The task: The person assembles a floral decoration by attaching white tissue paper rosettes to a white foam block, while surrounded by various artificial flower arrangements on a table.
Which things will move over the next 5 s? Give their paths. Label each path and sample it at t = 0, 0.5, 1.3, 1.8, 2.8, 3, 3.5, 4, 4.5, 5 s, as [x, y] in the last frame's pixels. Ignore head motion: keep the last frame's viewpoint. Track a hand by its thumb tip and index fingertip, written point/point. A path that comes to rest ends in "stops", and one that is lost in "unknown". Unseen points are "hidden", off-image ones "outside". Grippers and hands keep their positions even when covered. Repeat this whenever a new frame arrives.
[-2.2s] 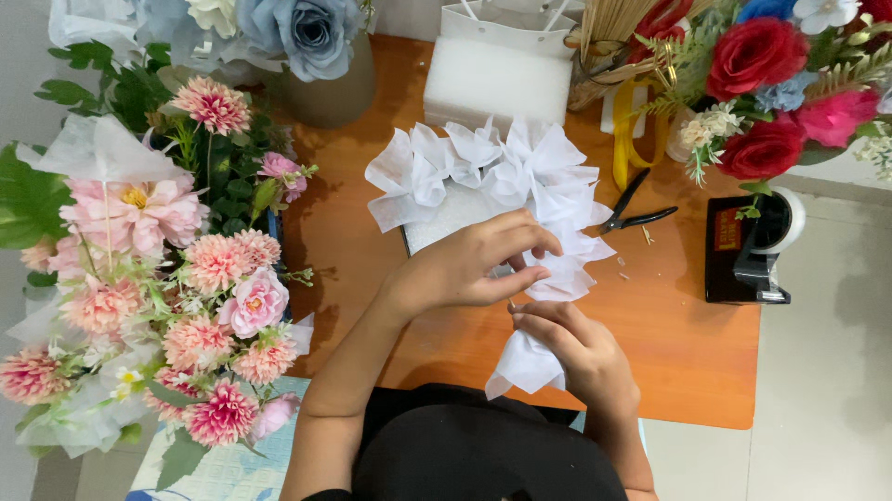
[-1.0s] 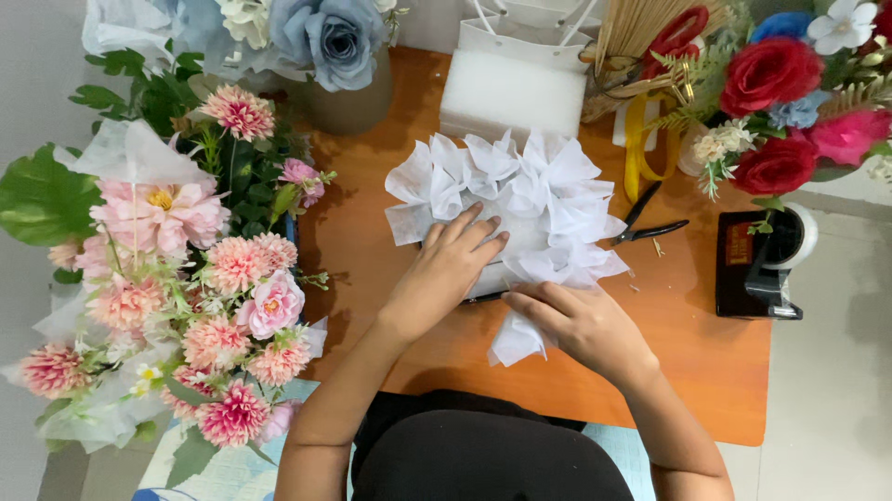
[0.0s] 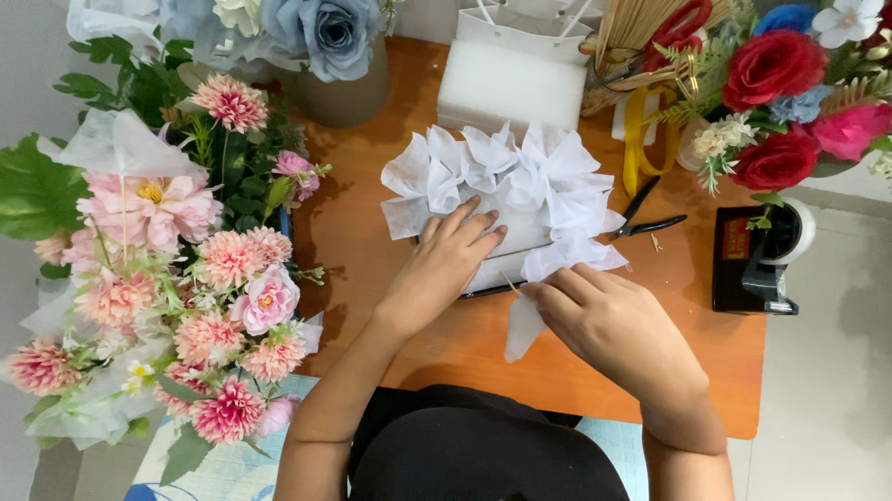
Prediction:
white tissue rosette on a stick: [525, 323] [522, 328] [507, 316] [506, 305] [508, 295] [526, 280] [516, 277] [526, 281] [525, 283] [534, 266]
left hand: [476, 254]/[500, 235] [474, 256]/[501, 237] [476, 253]/[500, 238] [477, 252]/[498, 239] [484, 263]/[499, 248] [513, 308]/[529, 265] [466, 277]/[504, 252] [498, 316]/[511, 305] [506, 303]/[513, 277] [493, 264]/[528, 247]
right hand: [547, 302]/[536, 285] [553, 303]/[539, 307] [549, 299]/[556, 311] [535, 295]/[542, 300] [538, 282]/[545, 283] [568, 286]/[565, 271] [561, 286]/[552, 283] [578, 297]/[576, 290] [586, 311]/[584, 318] [565, 330]/[576, 322]

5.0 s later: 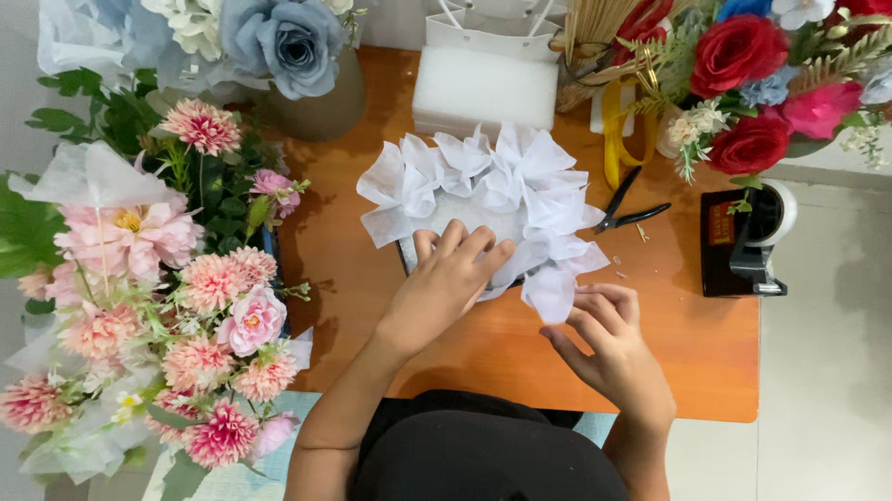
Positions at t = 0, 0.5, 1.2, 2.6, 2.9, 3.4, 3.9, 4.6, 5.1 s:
left hand: [473, 268]/[505, 249] [503, 297]/[508, 281] [502, 324]/[498, 310] [473, 287]/[465, 284] [476, 273]/[472, 270] [466, 305]/[496, 299] [468, 318]/[501, 293] [476, 334]/[500, 305] [474, 335]/[494, 313]
right hand: [549, 329]/[559, 320] [534, 327]/[520, 302] [532, 280]/[536, 249] [528, 294]/[512, 277] [536, 304]/[528, 287] [534, 302]/[527, 289] [530, 307]/[527, 272] [511, 346]/[516, 297] [543, 349]/[549, 310]

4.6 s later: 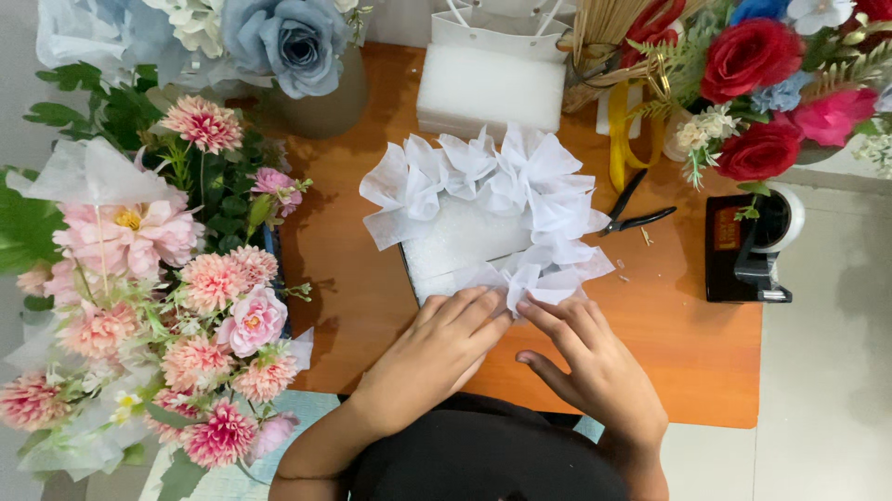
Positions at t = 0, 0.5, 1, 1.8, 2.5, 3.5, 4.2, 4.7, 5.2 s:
white tissue rosette on a stick: [513, 283] [517, 284] [491, 286] stops
white tissue rosette on a stick: [36, 340] [36, 340] [36, 340] [36, 340] [36, 340] [36, 340] [36, 340] [52, 337] outside
left hand: [480, 341]/[505, 313] [478, 342]/[499, 320] [478, 336]/[502, 296] [475, 342]/[501, 306] [123, 345]/[117, 323] [112, 394]/[144, 357] [28, 362]/[24, 331] [38, 344]/[34, 344] outside
right hand: [516, 354]/[521, 304] [548, 357]/[555, 318] [616, 336]/[618, 305] [587, 310]/[585, 287] [537, 305]/[534, 292] [526, 307]/[526, 283] [528, 301]/[530, 289] [527, 302]/[527, 277] [527, 304]/[524, 282]

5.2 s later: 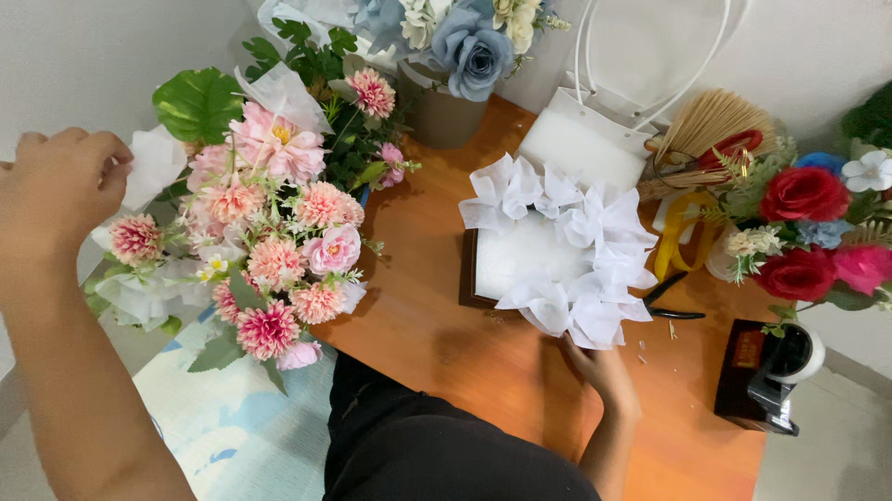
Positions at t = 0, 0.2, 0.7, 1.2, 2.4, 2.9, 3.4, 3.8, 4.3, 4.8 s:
white tissue rosette on a stick: [151, 167] [160, 152] [500, 318] [597, 410] [608, 326] [593, 355] [541, 388] [571, 406] [574, 419] [618, 425]
left hand: [124, 171]/[120, 164] [130, 163]/[129, 157] [436, 323]/[459, 297] [559, 368]/[590, 378] [572, 324]/[600, 305] [570, 348]/[577, 326] [529, 371]/[543, 362] [498, 281]/[506, 270] [533, 327]/[546, 304] [521, 358]/[549, 322]
right hand: [564, 335]/[565, 318] [565, 335]/[567, 330] [612, 366]/[610, 356] [580, 415]/[575, 411] [582, 330]/[592, 315] [572, 361]/[580, 362] [540, 383]/[541, 376] [560, 397]/[566, 372] [553, 397]/[557, 381] [623, 393]/[606, 379]

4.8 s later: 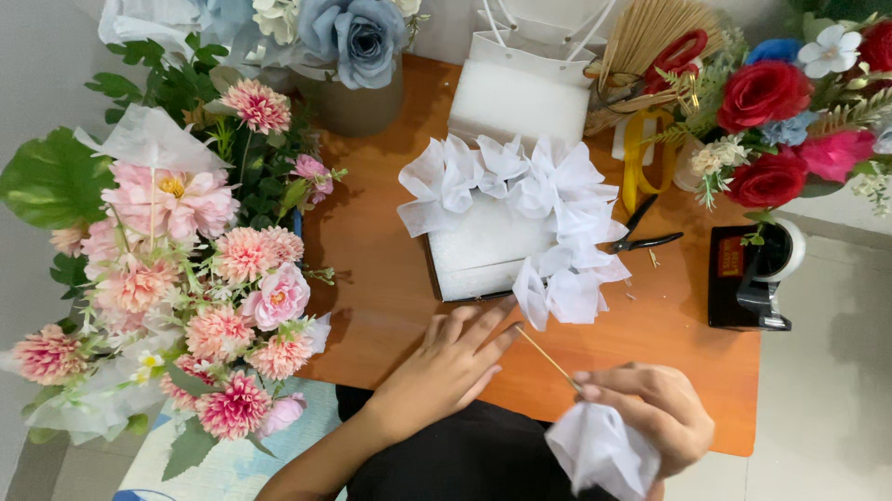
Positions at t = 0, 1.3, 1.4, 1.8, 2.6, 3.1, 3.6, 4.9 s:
white tissue rosette on a stick: [602, 448] [513, 355] [513, 356] [509, 355] [490, 331] [487, 317] [480, 300] [472, 298]
left hand: [497, 366]/[516, 324] [486, 368]/[501, 338] [485, 367]/[500, 339] [449, 334]/[464, 309] [451, 306]/[466, 295] [449, 312]/[465, 295] [446, 319]/[452, 308] [449, 321]/[451, 316]
right hand: [601, 408]/[582, 392] [522, 326]/[515, 317] [523, 325]/[515, 315] [520, 325]/[514, 313] [501, 309]/[498, 302] [512, 312]/[500, 303] [539, 295]/[501, 291] [515, 289]/[487, 290]

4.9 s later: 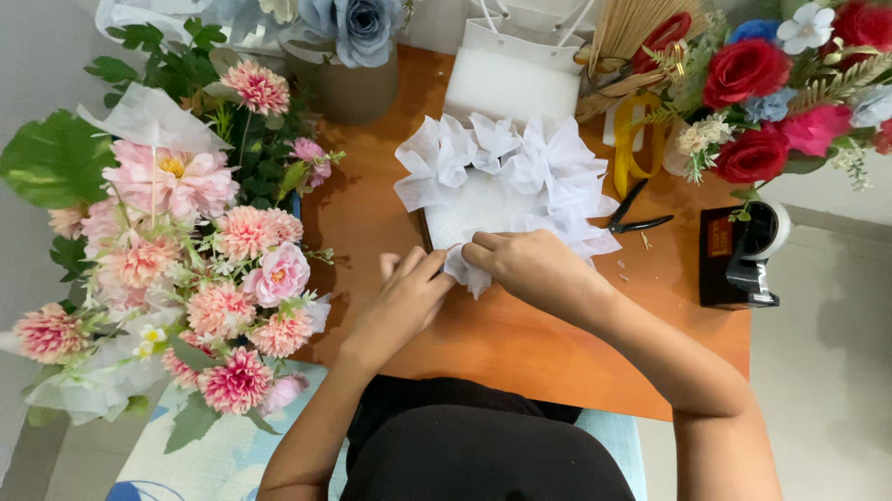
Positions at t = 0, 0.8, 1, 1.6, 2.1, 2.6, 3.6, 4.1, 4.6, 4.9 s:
white tissue rosette on a stick: [468, 270] [483, 275] [477, 278] [488, 274] [503, 265] [497, 267] [500, 264] [507, 270] stops
left hand: [446, 293]/[448, 288] [460, 292]/[471, 281] [451, 292]/[462, 282] [465, 305]/[470, 290] [486, 290]/[491, 264] [454, 287]/[472, 277] [480, 274]/[482, 257] [496, 268]/[494, 228] [514, 269]/[525, 246] [515, 280]/[524, 258]
right hand: [510, 259]/[483, 260] [512, 263]/[498, 269] [503, 262]/[487, 269] [527, 282]/[517, 291] [509, 337]/[497, 307] [557, 299]/[543, 278] [541, 267]/[538, 263] [550, 270]/[548, 282] [551, 269]/[546, 279] [555, 275]/[551, 260]

